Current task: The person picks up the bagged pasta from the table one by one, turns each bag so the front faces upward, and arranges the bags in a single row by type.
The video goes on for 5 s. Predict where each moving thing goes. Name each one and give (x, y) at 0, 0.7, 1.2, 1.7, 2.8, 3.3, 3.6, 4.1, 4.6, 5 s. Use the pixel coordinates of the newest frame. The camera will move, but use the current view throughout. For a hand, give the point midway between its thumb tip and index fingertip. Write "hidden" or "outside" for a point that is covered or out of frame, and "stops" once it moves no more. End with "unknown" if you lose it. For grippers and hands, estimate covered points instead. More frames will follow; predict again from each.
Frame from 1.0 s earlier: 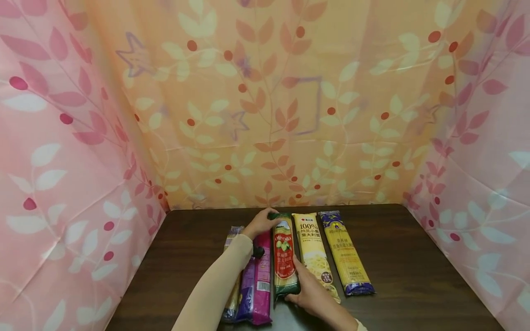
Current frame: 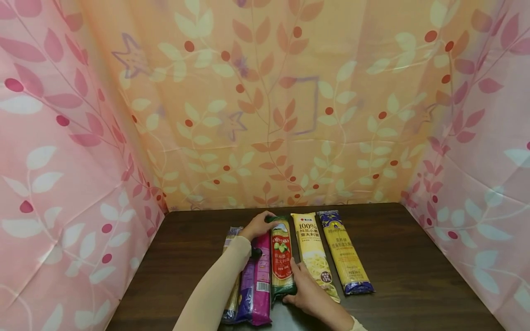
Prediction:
magenta and purple pasta bag: (256, 276) (256, 276) (256, 276) (256, 276) (255, 273) (255, 273) (255, 273) (256, 264) (259, 264) (264, 261)
left hand: (276, 221) (272, 219) (264, 227) (259, 234) (259, 237) (259, 237) (259, 236) (258, 222) (262, 221) (261, 219)
right hand: (285, 280) (286, 283) (280, 290) (265, 299) (257, 306) (258, 305) (256, 306) (259, 295) (261, 293) (268, 289)

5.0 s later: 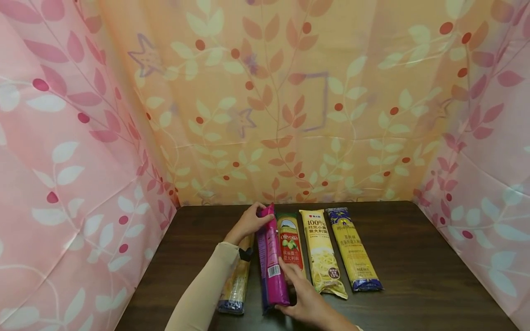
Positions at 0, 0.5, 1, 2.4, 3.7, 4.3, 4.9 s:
left hand: (270, 215) (270, 212) (270, 208) (265, 207) (262, 213) (260, 217) (258, 218)
right hand: (275, 283) (280, 282) (279, 282) (278, 276) (267, 275) (264, 276) (261, 275)

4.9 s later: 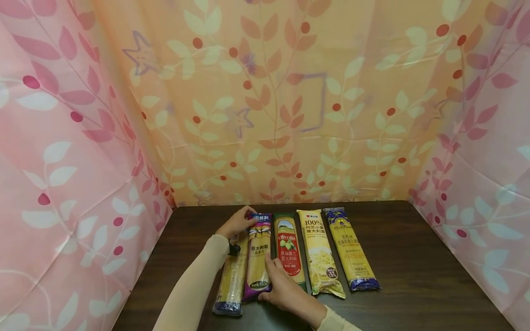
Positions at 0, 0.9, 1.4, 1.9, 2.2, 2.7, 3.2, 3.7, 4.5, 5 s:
clear spaghetti bag with blue ends: (233, 269) (233, 269) (233, 269) (233, 269) (233, 269) (233, 268) (233, 268) (230, 270) (231, 264) (242, 256)
left hand: (255, 218) (255, 219) (254, 218) (246, 225) (246, 228) (243, 232) (239, 232) (237, 232) (237, 222) (247, 215)
right hand: (259, 276) (258, 275) (258, 276) (253, 289) (243, 299) (235, 304) (233, 302) (232, 302) (232, 291) (245, 281)

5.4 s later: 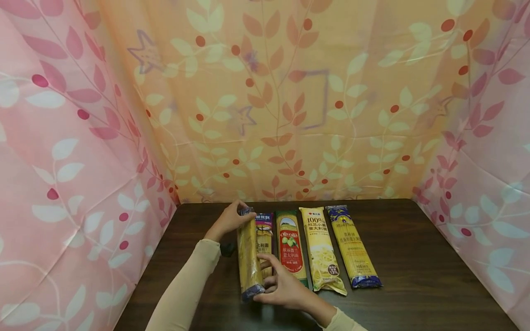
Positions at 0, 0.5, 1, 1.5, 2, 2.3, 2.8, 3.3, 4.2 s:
clear spaghetti bag with blue ends: (248, 252) (255, 250) (260, 247) (261, 247) (255, 248) (250, 249) (241, 249) (235, 250) (232, 251)
left hand: (250, 213) (252, 209) (253, 205) (253, 203) (250, 204) (247, 207) (241, 212) (235, 214) (234, 218)
right hand: (253, 277) (262, 272) (266, 270) (265, 268) (260, 270) (253, 271) (241, 272) (232, 272) (227, 272)

